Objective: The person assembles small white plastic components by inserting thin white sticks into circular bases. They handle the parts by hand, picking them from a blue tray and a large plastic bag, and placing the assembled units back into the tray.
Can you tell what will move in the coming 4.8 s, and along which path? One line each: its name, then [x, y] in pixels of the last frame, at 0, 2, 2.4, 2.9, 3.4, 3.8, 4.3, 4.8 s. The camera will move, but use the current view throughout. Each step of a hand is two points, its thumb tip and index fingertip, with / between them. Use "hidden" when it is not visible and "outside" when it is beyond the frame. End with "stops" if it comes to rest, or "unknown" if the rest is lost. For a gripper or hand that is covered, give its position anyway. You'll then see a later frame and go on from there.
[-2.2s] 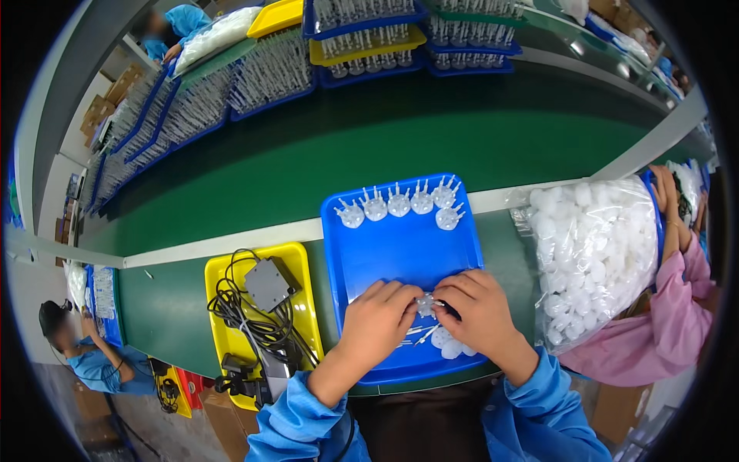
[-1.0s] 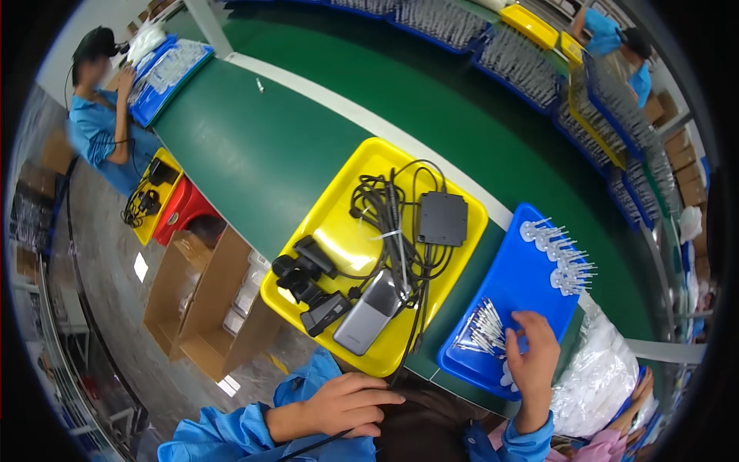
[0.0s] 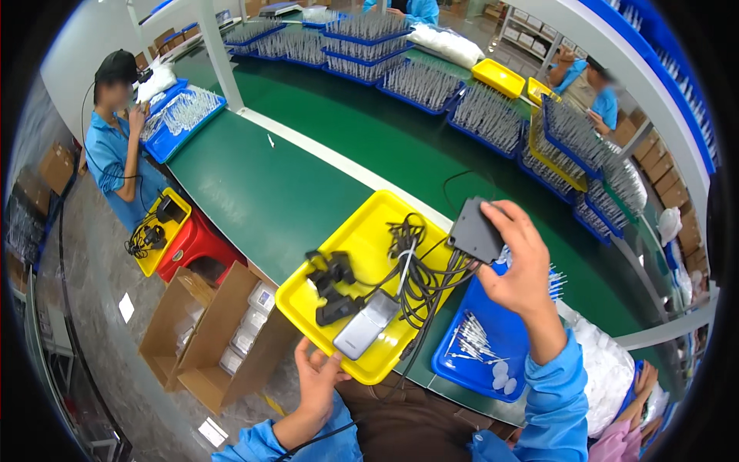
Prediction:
yellow plastic tray: [372, 286] [349, 292] [313, 283] [448, 338] [528, 302] [556, 295] [462, 304] [453, 331]
gray square electronics box: [477, 231] [361, 317] [305, 311] [413, 382] [511, 308] [570, 291] [443, 332] [429, 358]
silver power bank: [367, 325] [302, 285] [264, 280] [433, 304] [441, 282] [448, 262] [457, 233] [431, 272]
black clamp mount: [331, 284] [260, 293] [219, 287] [375, 272] [392, 246] [406, 224] [423, 196] [419, 204]
bundle of black cables: [410, 263] [330, 288] [281, 280] [440, 330] [568, 253] [669, 226] [483, 267] [458, 301]
left hand: [338, 355]/[314, 336] [291, 331]/[301, 317] [255, 319]/[267, 305] [347, 318]/[359, 305] [322, 271]/[363, 211] [248, 358]/[263, 204] [293, 215]/[361, 204] [368, 182]/[413, 181]
right hand: [478, 261]/[485, 208] [418, 409]/[417, 403] [395, 432]/[392, 427] [516, 397]/[518, 361] [596, 373]/[612, 291] [648, 358]/[653, 255] [539, 380]/[556, 306] [524, 394]/[541, 331]

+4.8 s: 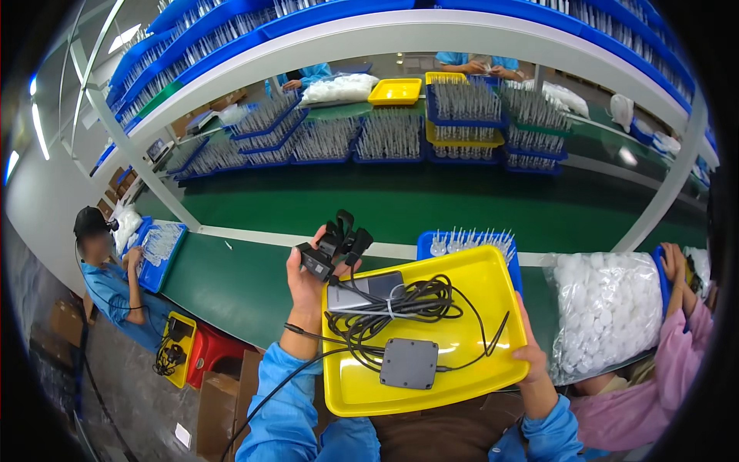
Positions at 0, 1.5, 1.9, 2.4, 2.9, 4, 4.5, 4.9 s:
yellow plastic tray: [421, 333] [350, 305] stops
gray square electronics box: [409, 364] [375, 290] stops
silver power bank: [365, 293] hidden [299, 307] [308, 305] [308, 305] [308, 305] [308, 305] [299, 319]
black clamp mount: [336, 246] [291, 330] [318, 321] [313, 329] hidden [276, 321] [302, 321] [282, 331]
bundle of black cables: [390, 306] [348, 276] [348, 276] [348, 276] [361, 273] [347, 288] stops
left hand: [286, 249]/[327, 230] [311, 360]/[271, 329] [320, 352]/[301, 311] [316, 355]/[303, 323] [355, 309]/[350, 271] [349, 316]/[328, 273] [311, 321]/[294, 261] [302, 360]/[263, 335]
right hand: [517, 358]/[511, 293] [372, 265]/[365, 249] [409, 383]/[398, 369] [500, 362]/[497, 353] [488, 364]/[484, 356] [485, 369]/[479, 363] [485, 376]/[480, 369] [482, 376]/[476, 371]

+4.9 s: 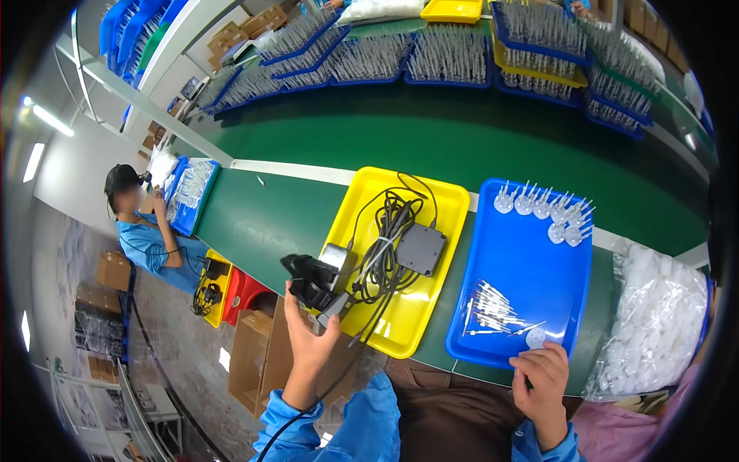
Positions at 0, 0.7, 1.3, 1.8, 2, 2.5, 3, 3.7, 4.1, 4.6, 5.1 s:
gray square electronics box: [420, 248] [420, 248] [420, 248] [409, 287] [397, 311] [392, 313] [380, 318] stops
black clamp mount: [312, 284] [321, 222] [323, 239] [347, 216] [371, 222] [359, 218] stops
bundle of black cables: [385, 245] [385, 245] [385, 245] [381, 274] [376, 290] [367, 288] stops
white round plastic base: hidden hidden hidden hidden hidden hidden hidden [538, 334] [538, 336] [539, 339] [538, 307]
thin white stick: hidden hidden hidden hidden hidden hidden hidden hidden hidden [565, 332] [543, 340]
left hand: [332, 316]/[292, 286] [376, 254]/[368, 205] [328, 253]/[306, 224] [348, 223]/[342, 189] [357, 209]/[358, 183] [318, 349]/[321, 359] [384, 354]/[404, 369] [483, 399]/[491, 388] [475, 344]/[482, 329] [515, 348]/[537, 331] [522, 329]/[534, 307]
right hand: [519, 370]/[515, 364] [518, 371]/[515, 364] [482, 346]/[483, 321] [412, 313]/[418, 260] [407, 345]/[409, 296] [413, 327]/[393, 304] [415, 339]/[393, 317] [560, 349]/[562, 334] [523, 345]/[522, 337] [564, 341]/[573, 333] [533, 342]/[545, 331]

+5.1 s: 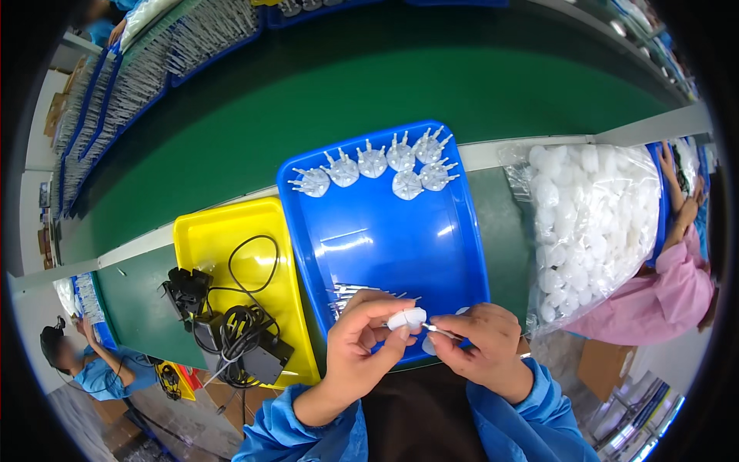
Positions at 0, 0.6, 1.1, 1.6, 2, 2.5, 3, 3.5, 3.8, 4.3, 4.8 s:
white round plastic base: [405, 320] [374, 323] [372, 321] [388, 338] [393, 350] [334, 356] [310, 335] [321, 329] [345, 325] [352, 320] [355, 322]
thin white stick: [439, 330] [404, 325] [390, 312] [381, 336] [373, 355] [363, 377] [340, 354] [351, 351] [374, 351] [384, 337] [384, 341]
thin white stick: hidden hidden hidden hidden hidden hidden hidden hidden [393, 332] [383, 320] [383, 322]
left hand: [405, 330]/[408, 303] [378, 329]/[381, 306] [376, 333]/[374, 303] [388, 349]/[383, 346] [389, 360]/[386, 357] [344, 354]/[337, 341] [320, 336]/[312, 320] [332, 332]/[326, 313] [353, 330]/[351, 305] [358, 327]/[356, 304] [356, 327]/[360, 306]
right hand: [428, 333]/[435, 324] [399, 337]/[406, 321] [393, 323]/[396, 313] [401, 341]/[393, 313] [405, 350]/[400, 331] [373, 291]/[373, 287] [366, 299]/[365, 296] [389, 305]/[388, 301] [391, 334]/[387, 325] [392, 333]/[388, 321] [388, 332]/[389, 319]

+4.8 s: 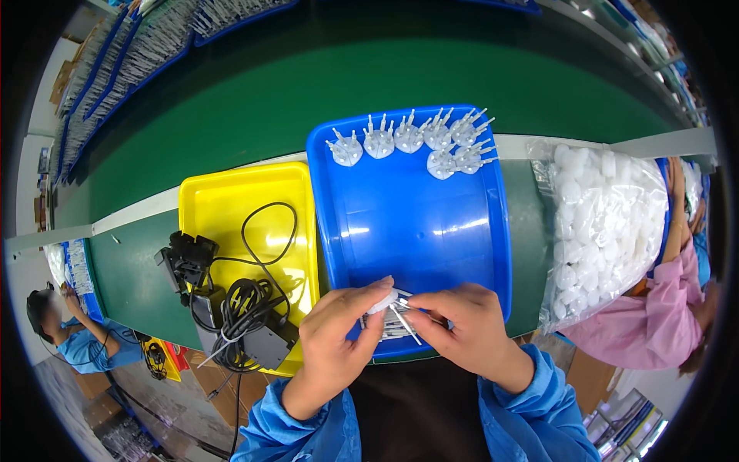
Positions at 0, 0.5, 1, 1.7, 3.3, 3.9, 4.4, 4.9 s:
white round plastic base: [382, 301] [388, 306] [404, 319] [313, 337] [390, 320] [400, 330] [344, 358] [350, 326]
thin white stick: [406, 326] hidden hidden [340, 345] hidden hidden hidden [351, 368]
thin white stick: [405, 305] [400, 296] [377, 315] [340, 342] hidden hidden hidden [364, 362]
thin white stick: hidden hidden hidden [394, 289] [404, 312] hidden hidden [370, 364]
left hand: [376, 309]/[384, 286] [383, 317]/[385, 290] [406, 333]/[403, 305] [332, 349]/[328, 324] [390, 335]/[389, 305] [403, 343]/[396, 318] [358, 370]/[344, 351] [343, 334]/[344, 313]
right hand: [409, 316]/[412, 302] [401, 305]/[406, 295] [419, 326]/[415, 297] [417, 307]/[416, 298] [405, 323]/[412, 311] [415, 334]/[413, 312] [417, 327]/[415, 312] [401, 302]/[401, 298]

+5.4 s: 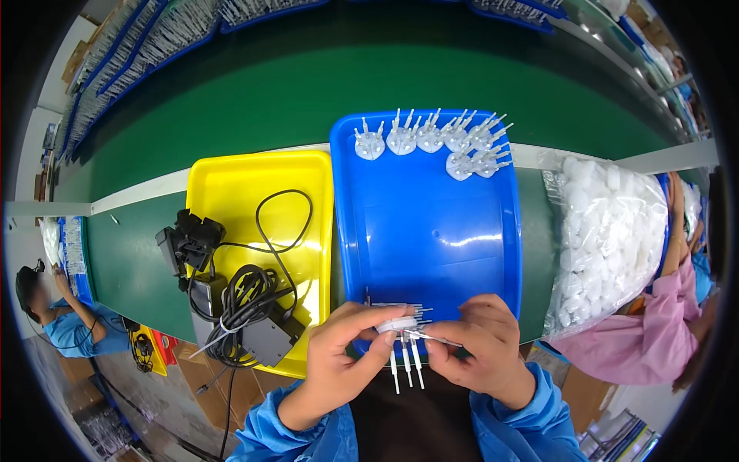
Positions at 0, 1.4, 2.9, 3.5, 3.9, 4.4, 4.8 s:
white round plastic base: [395, 325] [398, 317] [422, 346] [343, 349] [399, 323] [394, 316] [394, 312]
thin white stick: [434, 338] [415, 313] hidden [358, 384] [416, 358] [424, 337] hidden
thin white stick: hidden hidden hidden hidden [420, 328] [439, 329] [431, 324]
left hand: [387, 333]/[397, 307] [396, 335]/[401, 301] [420, 358]/[420, 336] [327, 367]/[350, 339] [381, 343]/[401, 300] [389, 331]/[390, 306] [392, 326]/[394, 299]
right hand: [431, 337]/[430, 330] [419, 323]/[428, 309] [427, 360]/[428, 329] [407, 313]/[403, 301] [427, 333]/[423, 321] [426, 332]/[427, 316] [415, 325]/[421, 309]

